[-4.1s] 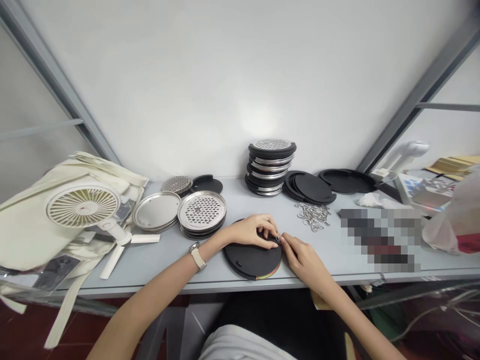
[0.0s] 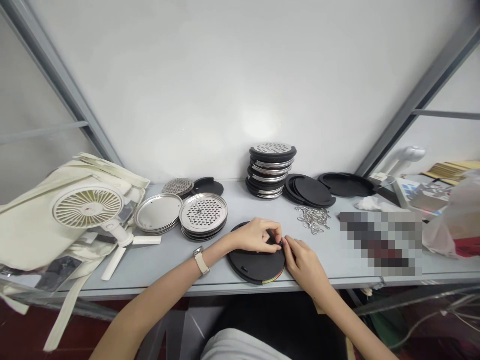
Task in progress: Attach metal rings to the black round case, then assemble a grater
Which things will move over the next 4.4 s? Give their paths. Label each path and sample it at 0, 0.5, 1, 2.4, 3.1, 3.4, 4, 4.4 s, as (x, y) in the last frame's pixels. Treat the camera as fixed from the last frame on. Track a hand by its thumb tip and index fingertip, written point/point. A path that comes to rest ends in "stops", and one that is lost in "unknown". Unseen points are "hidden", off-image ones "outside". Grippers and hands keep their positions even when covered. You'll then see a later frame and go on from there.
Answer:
left hand: (280, 251)/(278, 244) (275, 245)/(278, 244) (277, 245)/(279, 238) (274, 246)/(270, 242) (276, 246)/(275, 235) (277, 245)/(277, 232) (277, 244)/(278, 238) (277, 244)/(276, 237)
right hand: (283, 242)/(283, 251) (284, 242)/(283, 252) (289, 243)/(285, 247) (285, 244)/(285, 250) (285, 244)/(277, 240) (286, 244)/(280, 240) (286, 243)/(284, 234) (285, 245)/(282, 235)

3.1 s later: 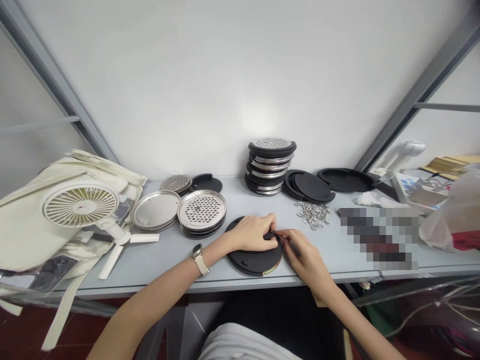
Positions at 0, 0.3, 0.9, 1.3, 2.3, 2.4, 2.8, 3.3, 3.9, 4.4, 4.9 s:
right hand: (285, 240)/(276, 236) (285, 240)/(279, 236) (285, 239)/(283, 230) (284, 241)/(281, 231) (284, 239)/(280, 230) (284, 240)/(280, 230) (284, 240)/(280, 230) (284, 239)/(280, 230) (284, 239)/(280, 231) (283, 239)/(283, 243) (283, 239)/(285, 246)

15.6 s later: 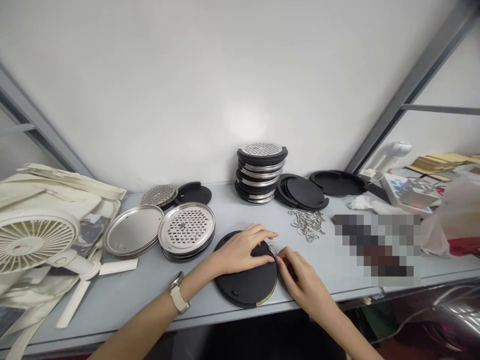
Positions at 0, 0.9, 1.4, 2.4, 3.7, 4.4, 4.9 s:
left hand: (275, 262)/(283, 240) (275, 264)/(283, 248) (273, 262)/(278, 251) (274, 262)/(281, 252) (268, 260)/(262, 254) (272, 261)/(271, 253) (271, 261)/(274, 252)
right hand: (280, 260)/(279, 269) (279, 260)/(281, 270) (280, 261)/(281, 270) (279, 261)/(279, 267) (273, 251)/(277, 263) (274, 255)/(275, 265) (274, 256)/(277, 267)

